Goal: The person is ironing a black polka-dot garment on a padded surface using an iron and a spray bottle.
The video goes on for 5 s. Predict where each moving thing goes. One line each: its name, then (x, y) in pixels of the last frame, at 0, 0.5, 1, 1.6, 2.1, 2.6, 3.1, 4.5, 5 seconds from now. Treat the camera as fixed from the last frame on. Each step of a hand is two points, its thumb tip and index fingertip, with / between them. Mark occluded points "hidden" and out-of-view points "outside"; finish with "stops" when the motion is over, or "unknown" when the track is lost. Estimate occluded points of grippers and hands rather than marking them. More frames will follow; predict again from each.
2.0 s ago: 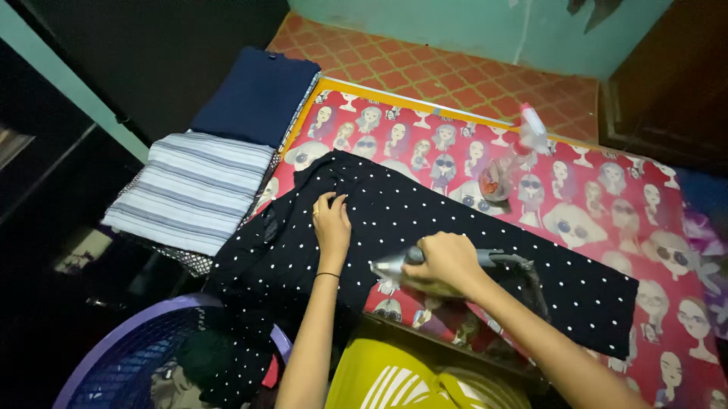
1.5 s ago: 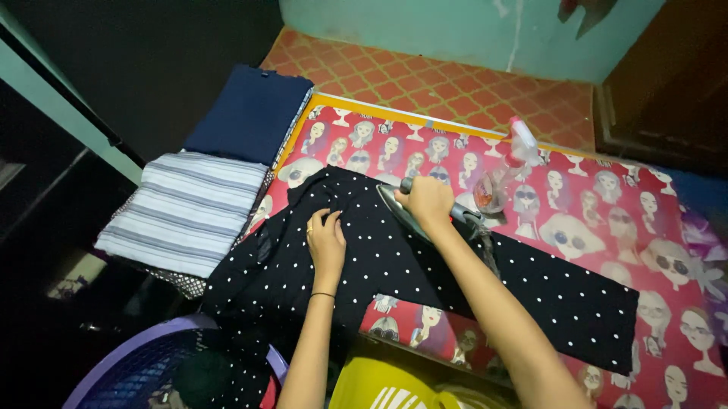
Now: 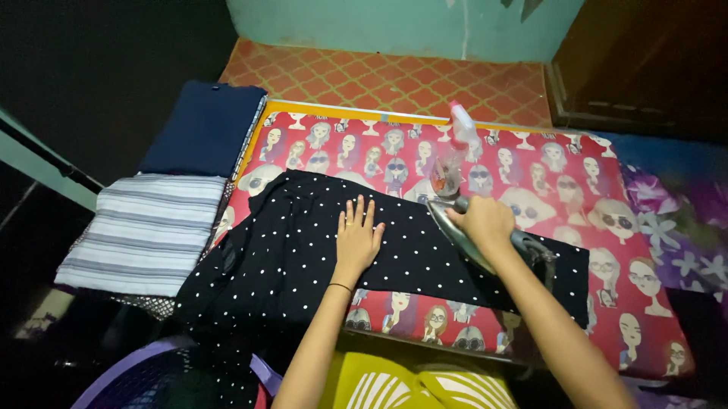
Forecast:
gray electric iron: (475, 235) (524, 283) (568, 289) (594, 205) (586, 193) (568, 267) (584, 265) (592, 157) (584, 179)
left hand: (383, 225)/(371, 201) (381, 221)/(363, 199) (381, 221)/(363, 199) (379, 225)/(362, 203) (377, 223)/(360, 201) (376, 224)/(360, 202) (377, 223)/(362, 201) (373, 222)/(359, 200) (353, 221)/(342, 204)
right hand: (446, 213)/(472, 212) (498, 273)/(524, 264) (547, 276)/(576, 269) (600, 174)/(633, 193) (658, 188)/(628, 198) (560, 245)/(584, 238) (562, 236)/(595, 243) (644, 136)/(629, 157) (635, 172)/(636, 171)

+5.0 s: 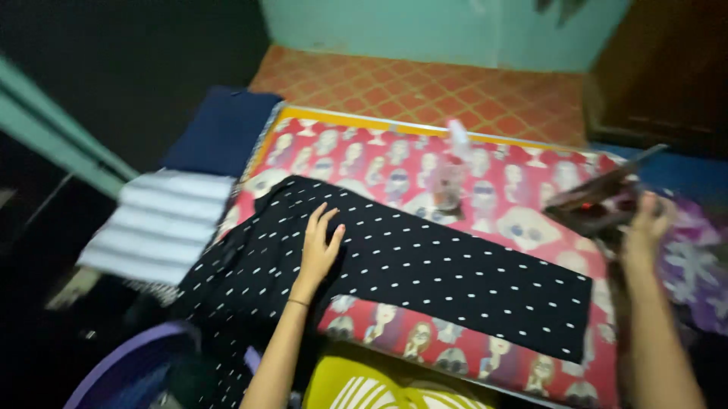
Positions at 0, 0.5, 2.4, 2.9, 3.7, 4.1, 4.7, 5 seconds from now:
black polka-dot garment: (347, 244) (341, 248) (263, 223) outside (338, 236) (339, 250) (331, 263) (334, 260)
left hand: (339, 227)/(332, 209) (223, 263)/(213, 249) (21, 58)/(31, 67) (46, 162)/(47, 154) (270, 289)/(276, 277) (259, 294)/(262, 284) (251, 318)/(248, 302) (305, 261)/(306, 253)
right hand: (650, 196)/(653, 195) (534, 225)/(548, 221) (542, 275)/(532, 248) (661, 114)/(691, 102) (551, 286)/(565, 293) (604, 288)/(608, 290) (581, 328)/(586, 320) (565, 289)/(579, 295)

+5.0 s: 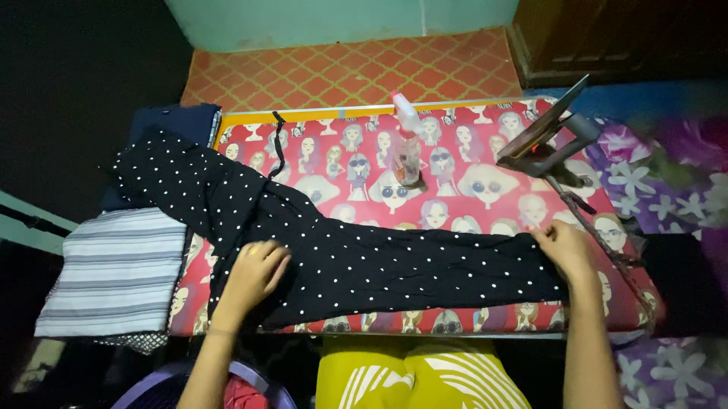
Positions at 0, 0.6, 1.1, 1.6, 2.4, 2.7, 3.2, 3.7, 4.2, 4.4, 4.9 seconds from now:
black polka-dot garment: (316, 257) (324, 258) (323, 256) (328, 237) (319, 227) (317, 239) (322, 243) stops
clear spray bottle with pink nozzle: (407, 147) (407, 147) (407, 147) (407, 147) (407, 147) (407, 147) (407, 147) (407, 147) (407, 147) (407, 153) (422, 198)
left hand: (287, 263)/(286, 255) (323, 227)/(324, 216) (323, 228)/(322, 218) (321, 202)/(324, 199) (293, 296)/(292, 285) (266, 310)/(280, 295) (351, 246)/(349, 230) (329, 272)/(311, 236) (293, 279)/(286, 262) (283, 273)/(281, 267) (274, 272)/(277, 268)
right hand: (533, 228)/(547, 232) (534, 226)/(539, 237) (522, 234)/(523, 218) (530, 206)/(532, 197) (551, 256)/(564, 260) (564, 263)/(572, 264) (504, 217)/(515, 212) (486, 243)/(527, 208) (440, 193)/(462, 164) (393, 156)/(411, 115) (412, 173)/(399, 153)

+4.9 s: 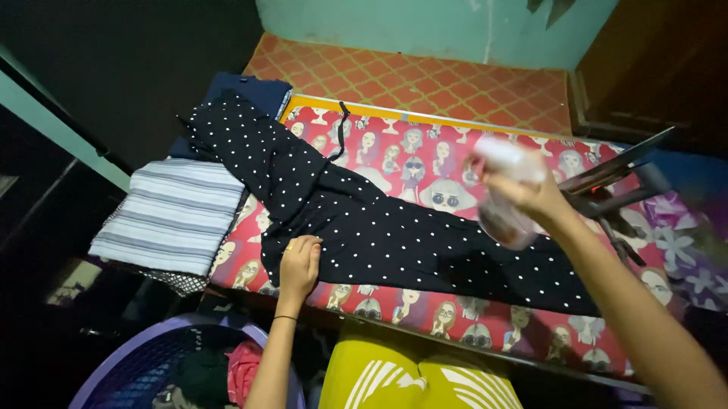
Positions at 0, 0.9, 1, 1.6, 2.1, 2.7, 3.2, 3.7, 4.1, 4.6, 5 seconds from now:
clear spray bottle with pink nozzle: (505, 199) (702, 316) (708, 325) (551, 246) (475, 167) stops
left hand: (317, 244)/(318, 242) (314, 245)/(317, 238) (315, 245)/(317, 238) (316, 245)/(318, 240) (314, 245)/(316, 240) (465, 285)/(466, 270) (576, 346)/(566, 300) (573, 339)/(569, 305) (586, 350)/(581, 310) (602, 352)/(598, 308) (608, 365)/(608, 322)
right hand: (488, 176)/(478, 154) (662, 285)/(663, 278) (671, 294)/(686, 288) (528, 210)/(523, 200) (462, 167)/(481, 137) (700, 206)/(727, 207) (681, 201)/(694, 213) (576, 247)/(590, 258) (591, 228)/(602, 232) (652, 219)/(658, 223) (633, 184)/(648, 182)

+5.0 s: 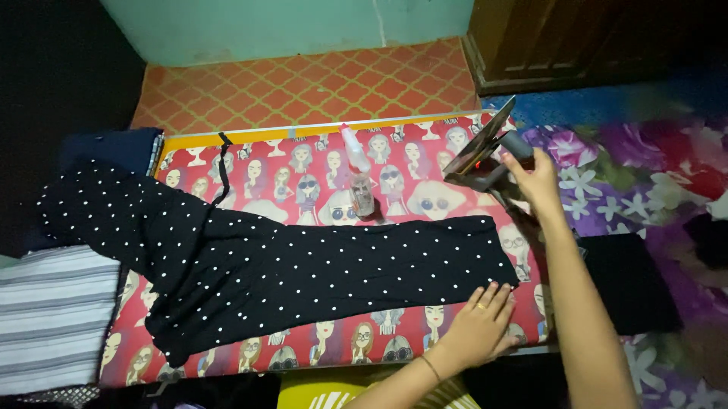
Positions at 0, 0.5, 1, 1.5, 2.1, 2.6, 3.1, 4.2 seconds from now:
gray electric iron: (487, 152) (455, 220) (466, 280) (468, 283) (362, 300) (283, 312) (297, 316) (267, 287)
left hand: (516, 339)/(509, 297) (329, 322)/(320, 301) (237, 345)/(233, 330) (216, 349)/(217, 340) (205, 344)/(202, 344) stops
right hand: (506, 155)/(521, 149) (442, 224)/(461, 204) (446, 283)/(459, 260) (446, 293)/(461, 271) (337, 313)/(357, 291) (257, 328)/(278, 304) (268, 333)/(290, 312) (230, 296)/(252, 275)

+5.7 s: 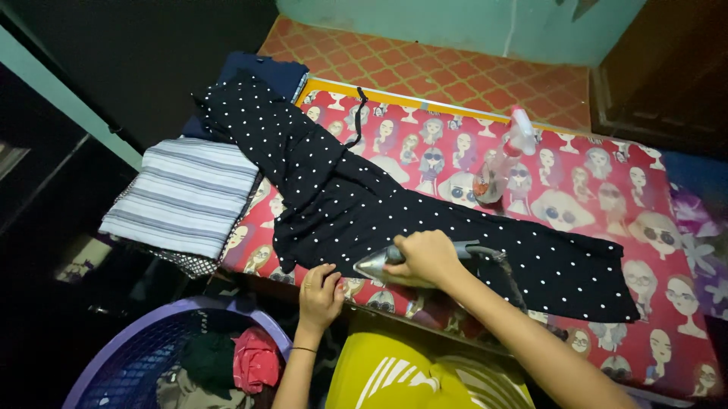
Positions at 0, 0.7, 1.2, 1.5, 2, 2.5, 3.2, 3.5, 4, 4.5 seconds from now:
gray electric iron: (409, 265) (417, 204) (413, 235) (391, 249) (358, 230) (406, 254) (478, 245) (482, 228) (504, 236) (554, 257)
left hand: (340, 285)/(338, 274) (338, 285)/(335, 275) (337, 287)/(333, 275) (337, 287)/(333, 275) (338, 286)/(335, 275) (339, 284)/(335, 272) (414, 245)/(401, 215) (413, 244)/(402, 215) (388, 245)/(373, 218) (363, 248)/(352, 223)
right hand: (384, 270)/(406, 253) (388, 195)/(410, 187) (388, 234)/(411, 221) (364, 256)/(384, 240) (336, 231)/(355, 217) (384, 262)/(401, 245) (452, 230)/(479, 225) (457, 207)/(480, 195) (475, 213)/(504, 211) (524, 232)/(558, 230)

